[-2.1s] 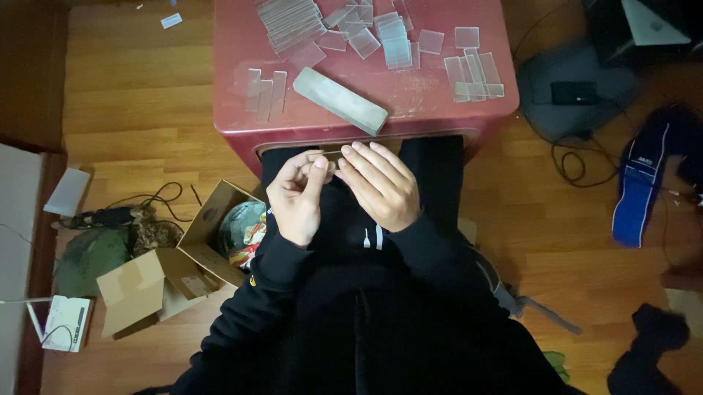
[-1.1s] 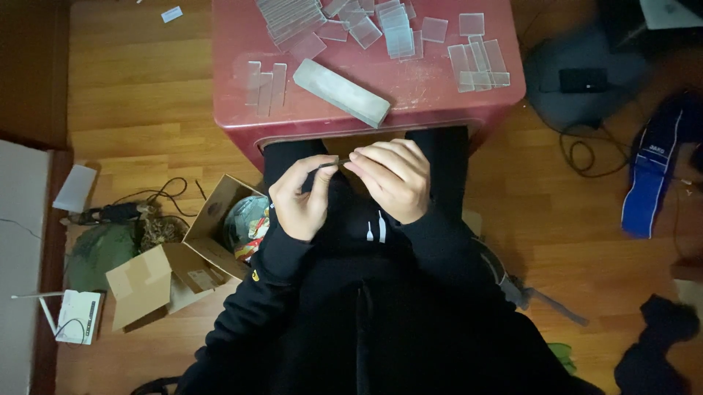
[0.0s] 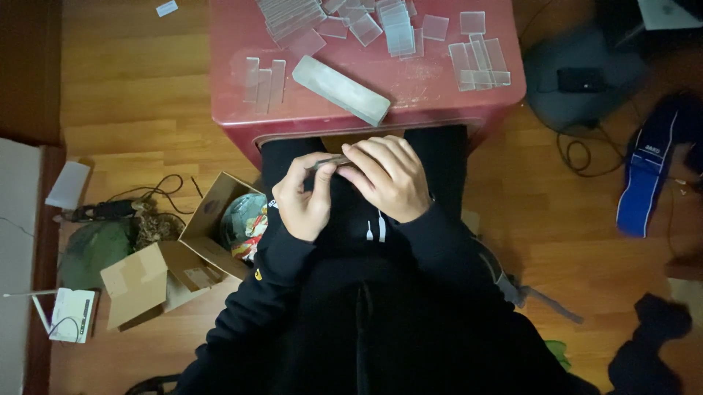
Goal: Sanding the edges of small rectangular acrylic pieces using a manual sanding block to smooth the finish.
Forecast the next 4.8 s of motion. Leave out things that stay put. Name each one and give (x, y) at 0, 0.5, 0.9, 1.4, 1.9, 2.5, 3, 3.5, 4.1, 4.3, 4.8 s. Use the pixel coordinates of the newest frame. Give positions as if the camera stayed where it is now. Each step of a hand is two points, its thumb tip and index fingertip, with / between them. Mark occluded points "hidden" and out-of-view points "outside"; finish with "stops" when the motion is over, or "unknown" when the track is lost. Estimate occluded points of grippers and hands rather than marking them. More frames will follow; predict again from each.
clear rectangular acrylic strip: (334, 161) (333, 153) (351, 157) (338, 180) (368, 172) (369, 163) (370, 158) (385, 133) (400, 108) (380, 110) (334, 140)
grey sanding block: (341, 90) (341, 90) (341, 90) (341, 90) (341, 90) (341, 90) (341, 90) (341, 90) (329, 105) (321, 116) (323, 117)
left hand: (329, 159)/(333, 156) (319, 155)/(317, 148) (366, 154)/(360, 146) (352, 182)/(339, 175) (341, 172)/(338, 163) (333, 163)/(339, 163) (339, 163)/(342, 152) (359, 138)/(331, 107) (328, 135)/(366, 136) (309, 133)/(356, 136) (312, 140)/(344, 128)
right hand: (340, 162)/(341, 146) (350, 154)/(349, 144) (338, 173)/(344, 174) (357, 160)/(360, 155) (386, 178)/(396, 169) (387, 158)/(394, 157) (381, 184)/(384, 141) (469, 101)/(440, 120) (402, 132)/(396, 123) (375, 131)/(375, 122) (338, 150)/(343, 123)

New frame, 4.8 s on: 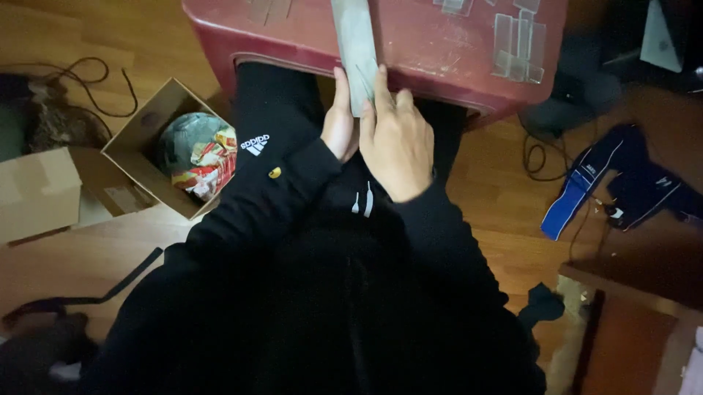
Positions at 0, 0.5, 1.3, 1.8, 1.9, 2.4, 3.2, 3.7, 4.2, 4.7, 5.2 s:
clear rectangular acrylic strip: (369, 88) (368, 75) (372, 47) (442, 90) (438, 96) (424, 114) (430, 120) (384, 61) (393, 57) (397, 61) (401, 74)
grey sanding block: (355, 46) (363, 35) (365, 30) (370, 47) (373, 50) (408, 47) (408, 47) (366, 28) (377, 33) (374, 27) (371, 23)
left hand: (334, 73)/(370, 66) (368, 97)/(348, 66) (361, 81)/(350, 66) (346, 60)/(397, 81) (356, 62)/(396, 101) (422, 96)/(419, 97) (382, 85)/(403, 76) (360, 59)/(394, 78) (362, 59)/(402, 69) (359, 54)/(399, 69) (359, 55)/(390, 67)
right hand: (370, 103)/(387, 69) (365, 102)/(385, 67) (366, 76)/(387, 39) (457, 113)/(425, 88) (450, 117)/(420, 97) (440, 129)/(413, 131) (454, 134)/(428, 118) (384, 74)/(385, 50) (391, 72)/(394, 45) (393, 76)/(398, 48) (387, 86)/(393, 60)

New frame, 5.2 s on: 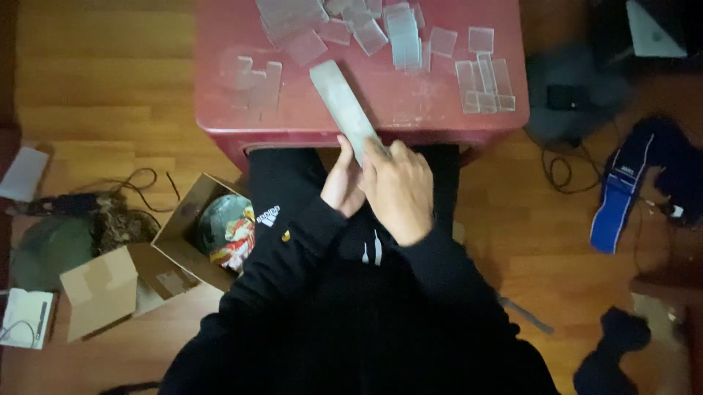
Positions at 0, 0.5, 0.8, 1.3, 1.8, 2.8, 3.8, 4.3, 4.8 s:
clear rectangular acrylic strip: (375, 147) (378, 153) (376, 152) (377, 151) (377, 152) (401, 151) (392, 170) (390, 138) (375, 135)
grey sanding block: (344, 110) (349, 113) (347, 113) (349, 113) (349, 113) (361, 109) (361, 109) (361, 109) (352, 115)
left hand: (340, 136)/(372, 136) (342, 137)/(375, 138) (342, 137)/(376, 139) (342, 137)/(378, 140) (342, 138)/(377, 141) (372, 143)/(375, 131) (376, 148)/(380, 149) (342, 136)/(365, 161) (362, 143)/(385, 152)
right hand: (365, 160)/(365, 138) (369, 164)/(368, 145) (368, 164)/(368, 144) (367, 160)/(370, 140) (369, 164)/(372, 144) (409, 169)/(393, 164) (393, 178)/(379, 175) (390, 152)/(387, 130) (376, 146)/(372, 127)

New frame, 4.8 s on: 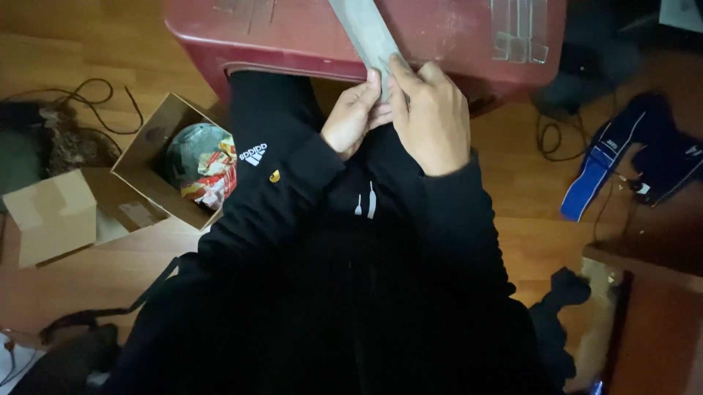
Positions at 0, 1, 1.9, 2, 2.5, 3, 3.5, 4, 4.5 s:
clear rectangular acrylic strip: (395, 69) (395, 70) (400, 123) (401, 122) (406, 98) (438, 108) (408, 88) (400, 81) (401, 79)
left hand: (372, 76)/(397, 92) (373, 78)/(391, 98) (384, 88)/(395, 107) (377, 81)/(397, 110) (363, 74)/(372, 81) (393, 109)/(405, 122) (365, 83)/(379, 90) (372, 76)/(402, 86) (366, 74)/(399, 83)
right hand: (394, 83)/(393, 57) (387, 85)/(388, 56) (420, 128)/(393, 141) (422, 127)/(394, 142) (424, 138)/(435, 107) (438, 122)/(447, 93) (394, 99)/(398, 82) (394, 86)/(391, 69) (392, 79)/(389, 66)

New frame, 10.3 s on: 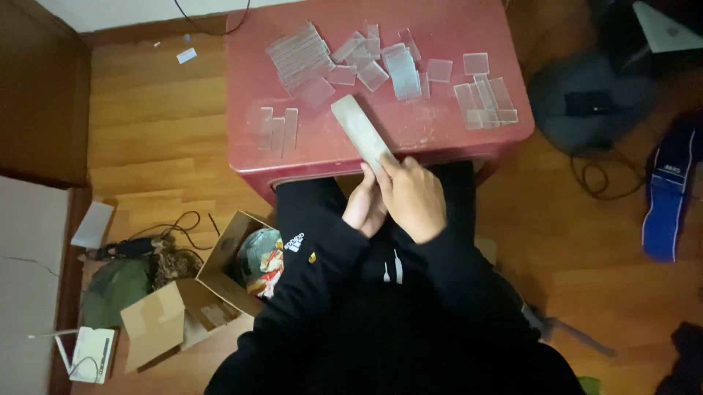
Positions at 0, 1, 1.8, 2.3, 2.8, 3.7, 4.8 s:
clear rectangular acrylic strip: (387, 162) hidden (396, 163) (394, 162) (391, 154) (396, 171) (403, 180)
right hand: (378, 172)/(380, 159) (391, 166)/(393, 160) (392, 174)/(393, 155) (395, 169)/(393, 153) (397, 163)/(386, 150) (385, 172)/(389, 166) (408, 183)/(423, 202)

